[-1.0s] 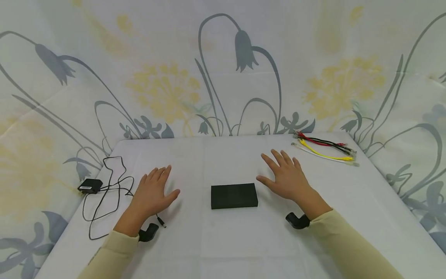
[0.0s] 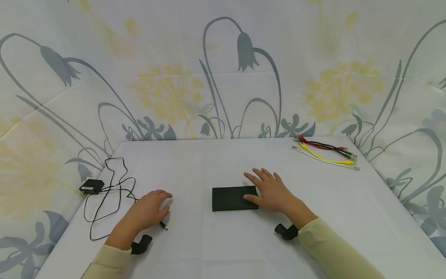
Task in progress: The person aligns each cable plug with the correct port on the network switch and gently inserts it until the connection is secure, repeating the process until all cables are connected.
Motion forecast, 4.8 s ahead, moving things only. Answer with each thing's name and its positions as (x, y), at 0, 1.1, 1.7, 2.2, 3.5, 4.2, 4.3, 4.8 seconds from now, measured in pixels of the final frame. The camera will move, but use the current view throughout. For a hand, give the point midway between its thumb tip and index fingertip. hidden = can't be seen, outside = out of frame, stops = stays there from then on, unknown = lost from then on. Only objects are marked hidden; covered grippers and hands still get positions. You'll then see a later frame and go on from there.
left hand: (173, 202) (166, 224) (165, 227) (178, 218) (202, 202) (207, 199) stops
right hand: (246, 184) (240, 194) stops

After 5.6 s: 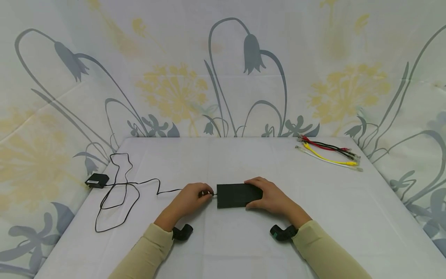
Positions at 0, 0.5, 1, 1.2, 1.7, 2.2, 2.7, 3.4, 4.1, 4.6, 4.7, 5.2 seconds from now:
black power adapter cable: (127, 184) (128, 183) (131, 182) (131, 182) (131, 183) (130, 184) (129, 183) (129, 185) (128, 185) (136, 185) stops

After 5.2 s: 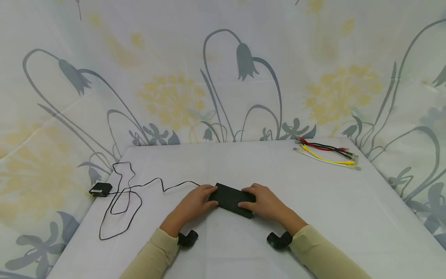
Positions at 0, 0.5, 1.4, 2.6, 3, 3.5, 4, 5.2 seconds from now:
black network switch: (233, 200) (231, 202) (219, 194) (209, 187) (208, 186) (208, 186) hidden hidden
right hand: (241, 197) (240, 200) (228, 193) (218, 186) (221, 189) (228, 182) (245, 171) (276, 157)

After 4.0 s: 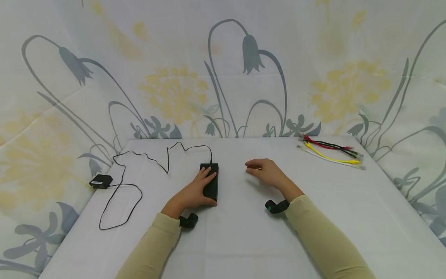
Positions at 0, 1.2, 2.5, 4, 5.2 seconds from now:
white ethernet cable: (330, 161) (330, 161) (330, 162) (330, 169) (311, 169)
right hand: (247, 167) (279, 154) (305, 154) (303, 163) (285, 160)

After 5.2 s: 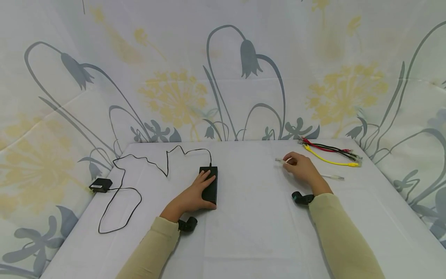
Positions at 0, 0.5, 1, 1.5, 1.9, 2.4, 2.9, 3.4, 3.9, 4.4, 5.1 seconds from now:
white ethernet cable: (309, 171) (305, 171) (297, 173) (290, 174) (283, 176) (277, 178) (270, 181) (265, 183) (261, 186) (256, 188) (252, 192)
right hand: (284, 163) (280, 163) (272, 167) (266, 171) (261, 175) (254, 178) (248, 181) (244, 184) (239, 187) (235, 190) (230, 195)

